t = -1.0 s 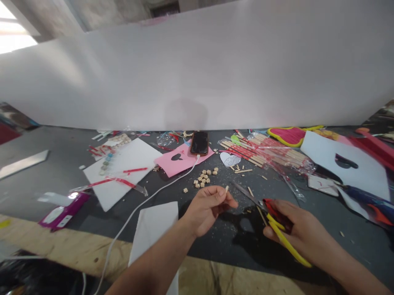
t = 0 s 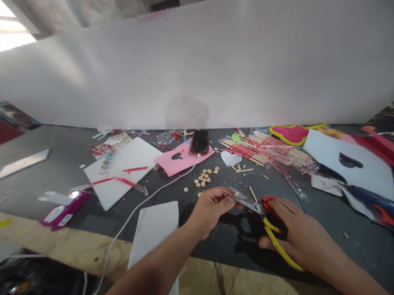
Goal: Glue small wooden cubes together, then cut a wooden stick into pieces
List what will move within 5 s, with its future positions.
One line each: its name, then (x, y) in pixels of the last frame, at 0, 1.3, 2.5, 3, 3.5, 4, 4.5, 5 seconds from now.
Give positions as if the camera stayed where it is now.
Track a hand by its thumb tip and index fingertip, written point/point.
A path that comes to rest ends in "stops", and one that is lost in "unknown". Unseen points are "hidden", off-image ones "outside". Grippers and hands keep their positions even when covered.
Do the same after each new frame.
scissors with red and yellow handles: (265, 215) (260, 220) (268, 220) (271, 232) (268, 228) (270, 225) stops
left hand: (237, 197)/(237, 199) (239, 204)/(234, 200) (235, 199)/(237, 204) (236, 202)/(240, 203) (240, 204)/(243, 212) (242, 207)/(244, 218) (241, 207)/(246, 215) (243, 208)/(245, 206)
right hand: (261, 234)/(263, 206) (258, 239)/(268, 221) (260, 231)/(273, 214) (262, 244)/(262, 228) (256, 248)/(260, 210) (258, 231)/(268, 217) (262, 224)/(269, 215) (262, 223)/(269, 217)

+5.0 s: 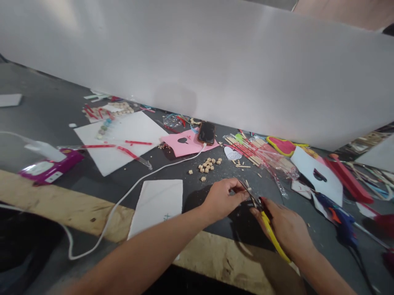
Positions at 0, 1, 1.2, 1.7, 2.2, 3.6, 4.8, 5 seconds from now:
scissors with red and yellow handles: (261, 210) (263, 209) (264, 211) (261, 209) (264, 211) (265, 215) stops
left hand: (247, 194)/(247, 193) (246, 193)/(249, 196) (248, 194)/(250, 198) (244, 194)/(249, 197) (245, 199)/(250, 201) (250, 201)/(251, 203) (251, 202)/(253, 209) (253, 202)/(253, 209)
right hand: (255, 209)/(259, 206) (254, 210)/(262, 202) (255, 211)/(262, 204) (251, 214)/(261, 203) (255, 214)/(264, 204) (256, 217)/(265, 210) stops

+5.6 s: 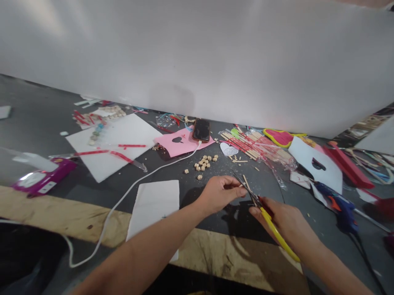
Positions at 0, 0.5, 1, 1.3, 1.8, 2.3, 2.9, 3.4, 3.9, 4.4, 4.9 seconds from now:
scissors with red and yellow handles: (262, 209) (261, 205) (259, 203) (254, 195) (256, 201) (255, 201) (256, 203) stops
left hand: (246, 190)/(245, 194) (241, 191)/(245, 195) (241, 187)/(243, 194) (239, 183)/(241, 184) (242, 186)/(242, 190) (244, 186)/(240, 189) (243, 192)/(245, 198) (245, 190)/(244, 199) (250, 192)/(245, 199) (244, 194)/(244, 197) (247, 197)/(243, 198)
right hand: (252, 208)/(260, 213) (252, 214)/(263, 201) (250, 206)/(257, 198) (248, 199)/(254, 189) (249, 202)/(257, 190) (250, 213)/(250, 184) (249, 210)/(249, 184) (251, 210)/(248, 191) (252, 209)/(250, 196) (250, 206)/(249, 193) (250, 209)/(247, 191)

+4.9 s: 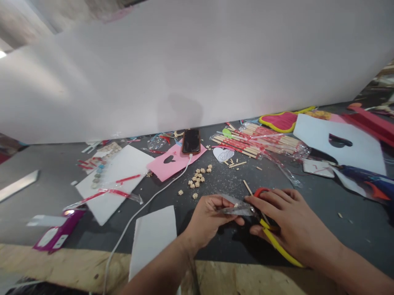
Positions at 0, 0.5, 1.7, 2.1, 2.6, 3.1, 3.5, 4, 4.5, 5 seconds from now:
left hand: (242, 214)/(239, 214) (243, 216)/(239, 218) (238, 212)/(235, 221) (239, 210)/(237, 220) (241, 210)/(240, 221) (241, 211)/(241, 223) (240, 210)/(245, 225) (241, 208)/(241, 218) (238, 209)/(239, 209) (240, 208)/(243, 212)
right hand: (253, 225)/(246, 201) (255, 225)/(247, 203) (254, 240)/(246, 202) (254, 245)/(247, 198) (253, 240)/(246, 196) (254, 242)/(245, 196) (253, 238)/(246, 197) (255, 226)/(249, 202) stops

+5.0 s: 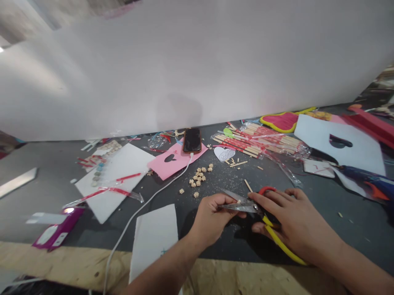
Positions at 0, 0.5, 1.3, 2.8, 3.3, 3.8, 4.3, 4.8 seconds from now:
scissors with red and yellow handles: (263, 214) (266, 217) (264, 217) (268, 201) (260, 207) (259, 209) (260, 209) (262, 211)
short wooden stick piece: (238, 202) (240, 201) (238, 200) (235, 196) (234, 194) hidden hidden hidden
left hand: (242, 207)/(244, 211) (245, 208)/(242, 207) (243, 206)/(239, 209) (237, 195)/(238, 199) (235, 196)/(234, 198) (235, 197)/(234, 201) (237, 199)/(236, 205) (238, 200)/(237, 207)
right hand: (255, 223)/(249, 196) (255, 221)/(253, 200) (255, 222)/(252, 201) (261, 208)/(258, 182) (255, 218)/(250, 191) (254, 219)/(248, 194) (254, 218)/(261, 195) (258, 215)/(262, 205)

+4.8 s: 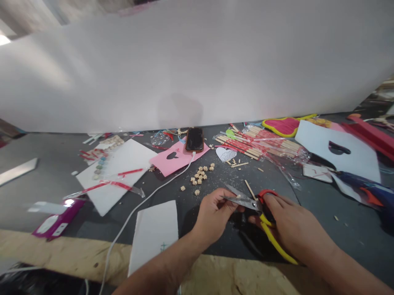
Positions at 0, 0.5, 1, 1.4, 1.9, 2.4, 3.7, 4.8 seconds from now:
left hand: (239, 199)/(238, 205) (239, 198)/(239, 203) (237, 201)/(240, 207) (237, 202)/(240, 207) (237, 199)/(242, 208) (236, 199)/(244, 210) (237, 198)/(242, 206) (237, 203)/(240, 210)
right hand: (257, 214)/(261, 205) (258, 211)/(262, 205) (253, 221)/(262, 206) (254, 221)/(261, 204) (256, 213)/(262, 205) (261, 213)/(266, 209) (272, 217)/(265, 210) (258, 216)/(263, 207)

